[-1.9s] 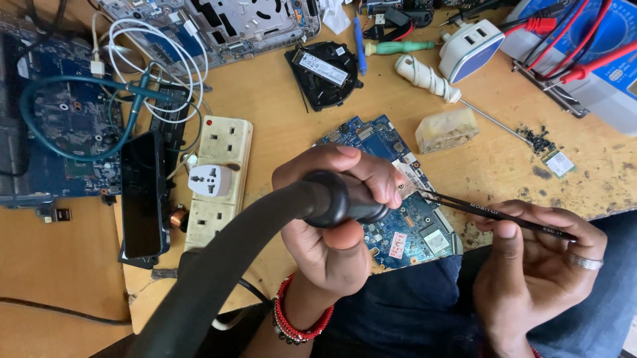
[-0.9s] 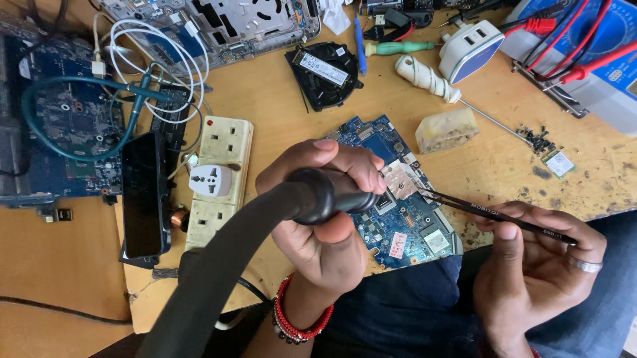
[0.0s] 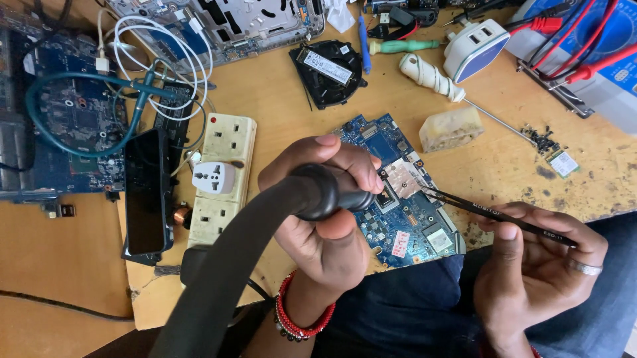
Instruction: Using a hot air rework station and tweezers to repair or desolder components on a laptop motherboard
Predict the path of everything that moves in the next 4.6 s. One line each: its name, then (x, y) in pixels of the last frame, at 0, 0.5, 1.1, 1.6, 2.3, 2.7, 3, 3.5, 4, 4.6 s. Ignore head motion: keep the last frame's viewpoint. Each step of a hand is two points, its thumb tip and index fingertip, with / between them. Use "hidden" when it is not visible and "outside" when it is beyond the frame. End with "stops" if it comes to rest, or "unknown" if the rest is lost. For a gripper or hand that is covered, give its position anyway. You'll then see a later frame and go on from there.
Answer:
black hot air rework handpiece: (326, 191) (322, 193) (320, 202) (318, 200) (322, 199) (326, 201) (331, 205) (339, 204) (345, 206) (352, 206)
left hand: (341, 221)/(328, 149) (337, 223)/(326, 151) (325, 234)/(322, 156) (316, 232)/(323, 156) (318, 236)/(333, 159) (323, 239)/(340, 163) (325, 242)/(346, 165) (338, 245)/(354, 164) (347, 245)/(360, 164) (358, 243)/(366, 164)

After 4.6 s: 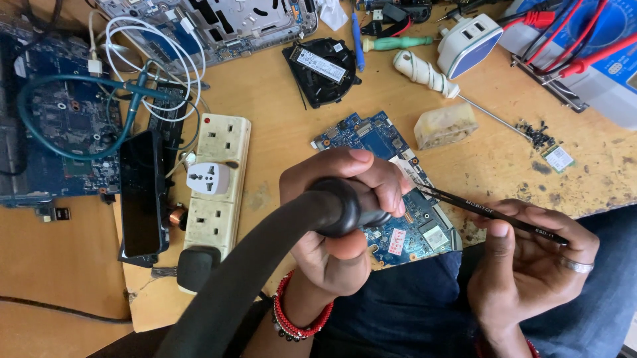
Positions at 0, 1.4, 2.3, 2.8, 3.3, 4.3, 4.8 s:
black hot air rework handpiece: (342, 206) (334, 208) (335, 204) (340, 200) (341, 196) (332, 192) (331, 191)
left hand: (349, 243)/(357, 163) (341, 249)/(351, 167) (340, 244)/(351, 163) (348, 236)/(351, 160) (351, 230)/(353, 157) (345, 223)/(332, 145) (343, 224)/(330, 146)

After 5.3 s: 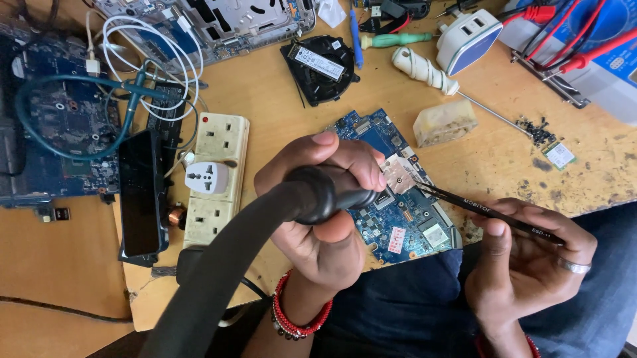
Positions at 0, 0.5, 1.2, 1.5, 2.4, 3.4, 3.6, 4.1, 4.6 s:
black hot air rework handpiece: (324, 193) (322, 196) (318, 200) (319, 202) (318, 205) (310, 190) (310, 187) (297, 187) (295, 186)
left hand: (338, 226)/(326, 149) (335, 231)/(322, 149) (336, 228)/(323, 154) (336, 230)/(323, 156) (320, 237)/(329, 159) (295, 224)/(314, 151) (301, 223)/(319, 152) (279, 215)/(286, 147) (279, 207)/(281, 145)

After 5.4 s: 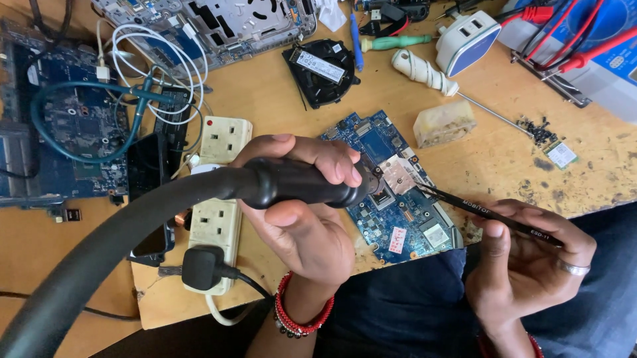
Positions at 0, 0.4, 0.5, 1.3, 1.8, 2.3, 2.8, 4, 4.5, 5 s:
black hot air rework handpiece: (298, 184) (300, 184) (299, 184) (273, 198) (279, 200) (278, 197) (279, 198) (290, 192) (292, 192) (296, 191)
black ESD tweezers: (491, 215) (490, 215) (490, 214) (502, 230) (501, 228) (492, 226) (476, 214) (496, 219) stops
left hand: (275, 210)/(286, 148) (279, 212)/(291, 143) (280, 210)/(293, 145) (255, 229)/(276, 159) (257, 232)/(283, 155) (259, 230)/(279, 155) (249, 229)/(275, 151) (270, 220)/(283, 154) (274, 220)/(288, 151) (279, 222)/(298, 153)
right hand: (499, 219)/(534, 222) (499, 218)/(533, 222) (498, 219)/(533, 222) (510, 231)/(543, 243) (511, 231)/(542, 235) (505, 234)/(524, 238) (505, 244)/(505, 231) (509, 234)/(520, 233) (505, 234)/(516, 234) (502, 232)/(514, 232)

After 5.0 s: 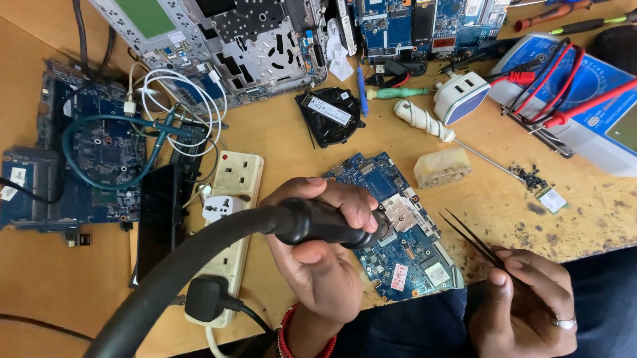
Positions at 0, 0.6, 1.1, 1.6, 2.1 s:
black hot air rework handpiece: (318, 223) (319, 224) (323, 225) (329, 225) (331, 225)
left hand: (305, 249)/(320, 189) (302, 253)/(320, 190) (311, 256)/(328, 193) (316, 254)/(335, 193) (321, 259)/(339, 194)

